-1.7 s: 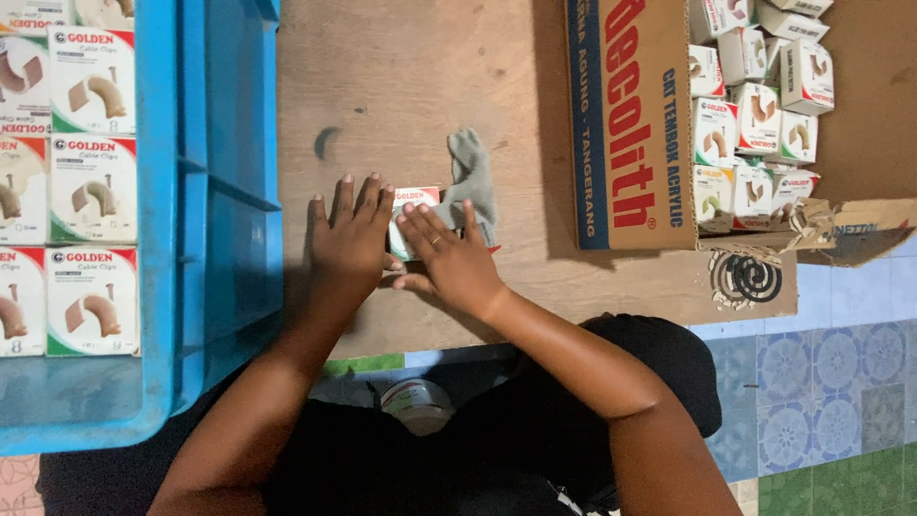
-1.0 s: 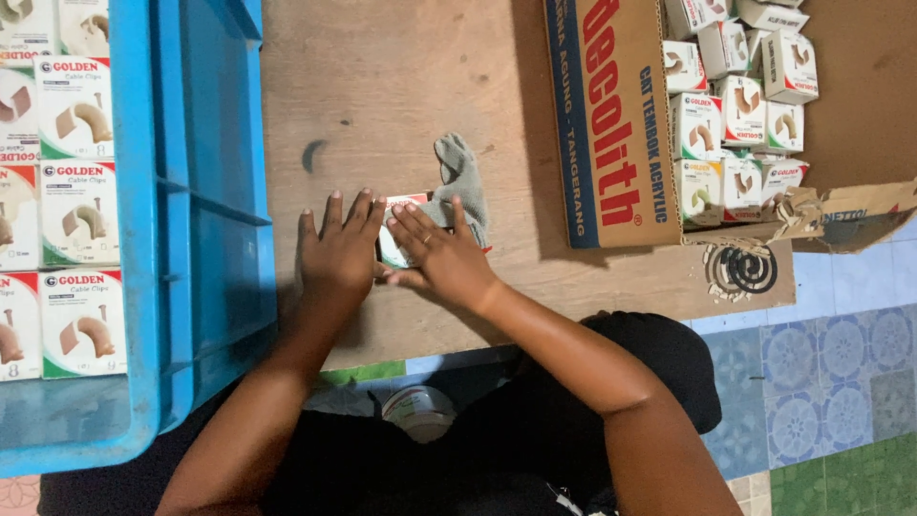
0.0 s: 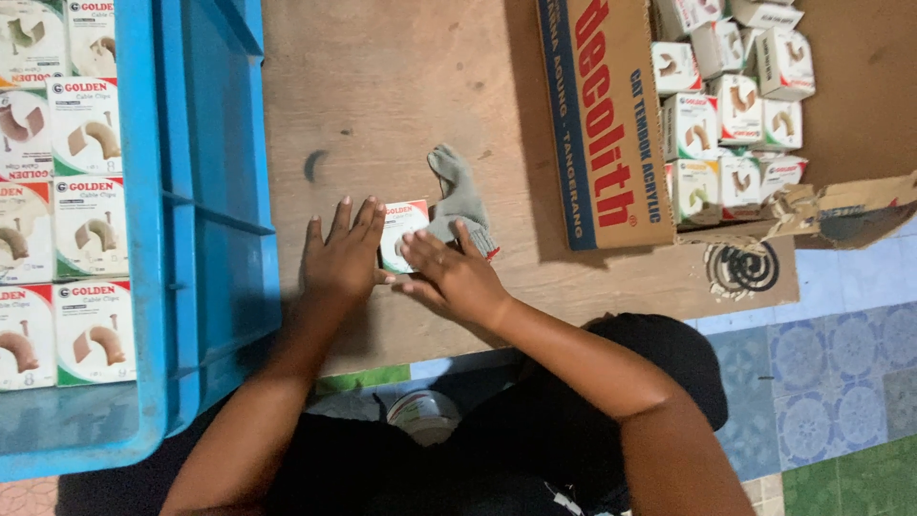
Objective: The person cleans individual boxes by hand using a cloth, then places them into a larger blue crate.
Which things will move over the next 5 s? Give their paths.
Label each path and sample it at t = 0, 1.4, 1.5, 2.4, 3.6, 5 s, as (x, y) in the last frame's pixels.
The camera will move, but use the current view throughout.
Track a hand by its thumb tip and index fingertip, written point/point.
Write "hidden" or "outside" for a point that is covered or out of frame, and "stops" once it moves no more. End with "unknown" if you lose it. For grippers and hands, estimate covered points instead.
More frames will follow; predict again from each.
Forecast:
grey glove cleaning cloth: (458, 205) (462, 190) (452, 194) (462, 191) (455, 189) (455, 183)
right hand: (403, 289)/(401, 248) (387, 271)/(394, 213) (383, 300)/(381, 237) (412, 294)/(414, 244) (385, 283)/(383, 232) (405, 251)/(393, 207)

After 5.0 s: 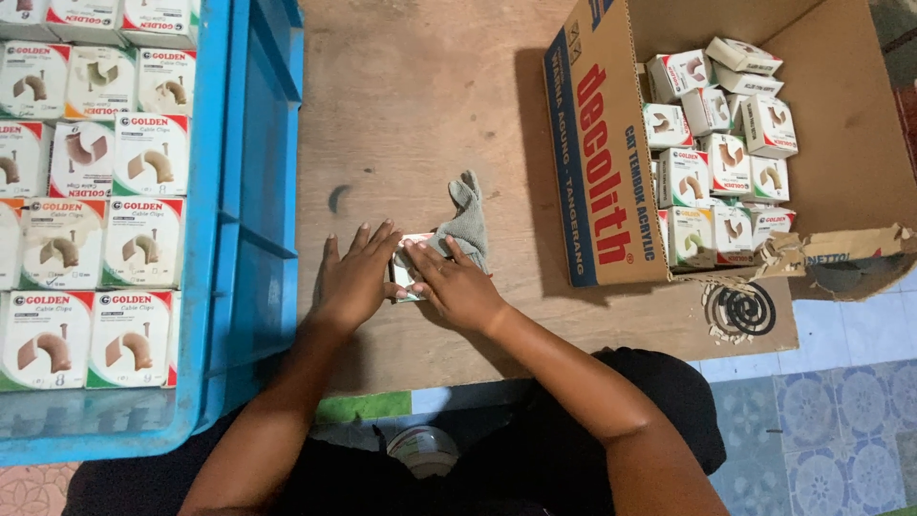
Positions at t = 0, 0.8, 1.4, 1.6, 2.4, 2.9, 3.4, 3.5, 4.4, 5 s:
grey glove cleaning cloth: (463, 226) (465, 227) (461, 239) (460, 232) (463, 228) (476, 227) (471, 242) (468, 250) (467, 240) (478, 231)
right hand: (416, 286)/(406, 246) (420, 307)/(428, 244) (438, 326)/(426, 272) (419, 318)/(425, 247) (399, 317)/(408, 241) (417, 303)/(439, 235) (435, 354)/(439, 288) (434, 362)/(439, 297) (398, 339)/(397, 267) (400, 323)/(411, 250)

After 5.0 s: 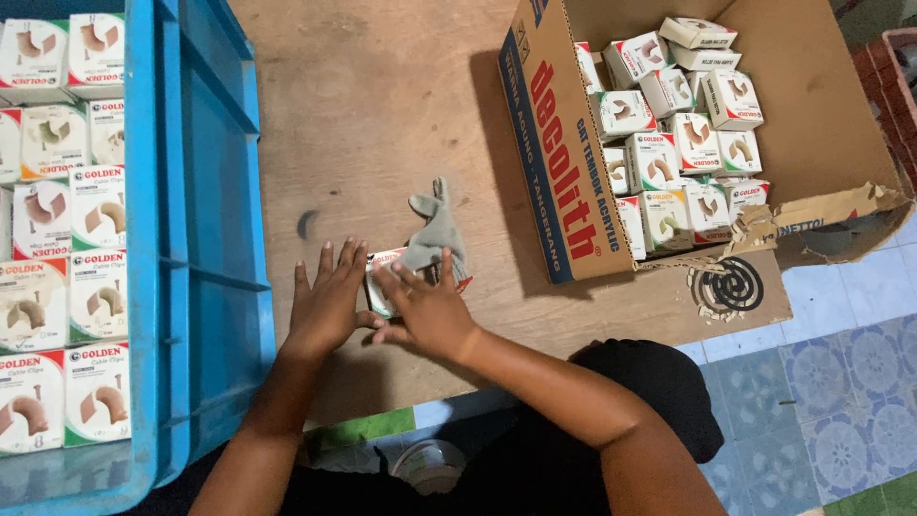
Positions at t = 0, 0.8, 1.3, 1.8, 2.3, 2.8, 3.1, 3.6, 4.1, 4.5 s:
grey glove cleaning cloth: (436, 238) (434, 257) (436, 247) (425, 253) (440, 230) stops
left hand: (379, 320)/(362, 245) (378, 323)/(364, 251) (383, 324)/(365, 250) (392, 328)/(363, 249) (387, 323)/(366, 252) (387, 298)/(366, 243) (375, 286)/(373, 265) (364, 298)/(367, 271) (366, 320)/(376, 287) (366, 319)/(374, 285)
right hand: (372, 338)/(377, 263) (380, 363)/(376, 298) (375, 346)/(374, 277) (396, 332)/(382, 275) (413, 324)/(395, 256) (414, 296)/(391, 253) (399, 278)/(404, 263) (405, 284)/(399, 267) (398, 317)/(389, 297) (425, 275)/(419, 248)

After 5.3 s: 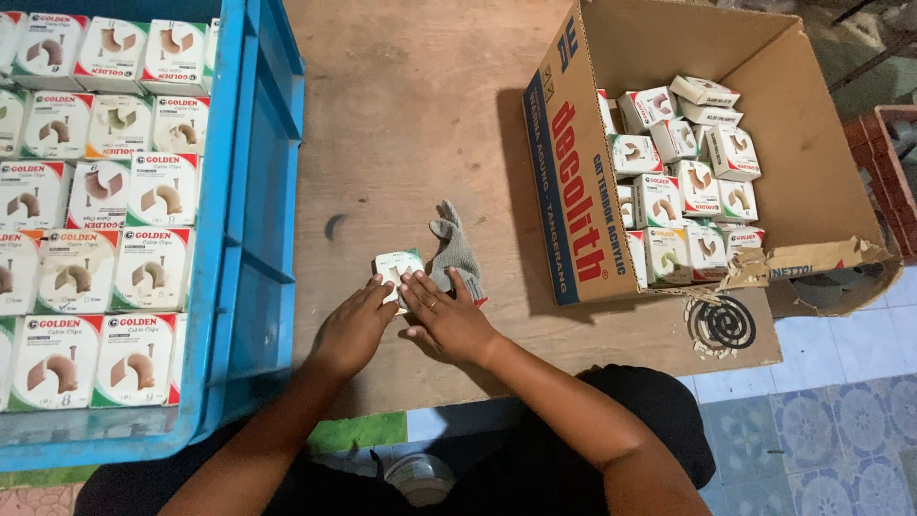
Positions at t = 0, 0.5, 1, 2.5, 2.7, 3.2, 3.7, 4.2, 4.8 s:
left hand: (393, 318)/(395, 307) (390, 314)/(389, 262) (394, 315)/(374, 250) (392, 318)/(379, 249) (393, 316)/(380, 248) (393, 320)/(380, 250) (393, 318)/(379, 248) (388, 320)/(382, 253) (394, 320)/(386, 263)
right hand: (408, 329)/(400, 288) (399, 349)/(394, 309) (397, 334)/(396, 279) (381, 331)/(384, 275) (390, 306)/(402, 257) (386, 339)/(383, 285) (389, 310)/(398, 259) (382, 326)/(387, 277) (405, 359)/(403, 309)

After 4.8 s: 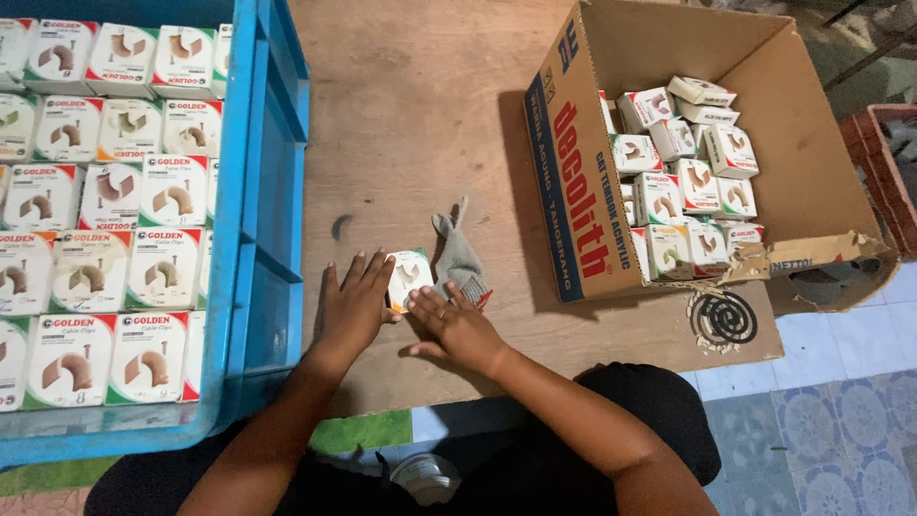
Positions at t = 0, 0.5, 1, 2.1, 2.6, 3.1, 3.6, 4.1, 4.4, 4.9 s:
right hand: (410, 353)/(407, 304) (395, 327)/(399, 279) (382, 332)/(388, 282) (387, 313)/(393, 264) (401, 327)/(411, 277) (393, 358)/(406, 301) (397, 321)/(402, 274) (381, 328)/(388, 278) (387, 314)/(395, 265) (373, 345)/(385, 289)

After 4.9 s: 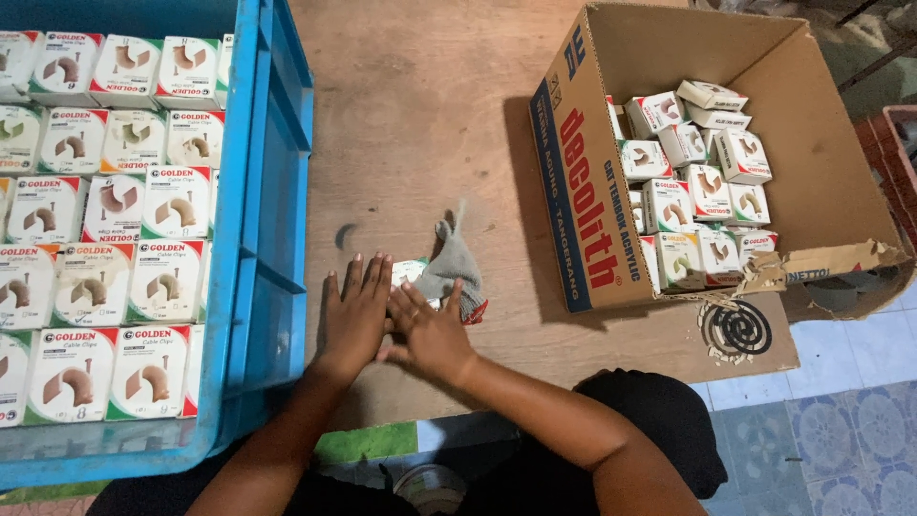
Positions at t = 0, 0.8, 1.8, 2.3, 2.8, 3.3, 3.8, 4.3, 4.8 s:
right hand: (374, 355)/(387, 298) (389, 322)/(393, 269) (403, 326)/(406, 270) (405, 322)/(411, 284) (413, 340)/(422, 312) (417, 349)/(420, 317) (417, 336)/(416, 295) (414, 353)/(419, 325) (401, 357)/(403, 313)

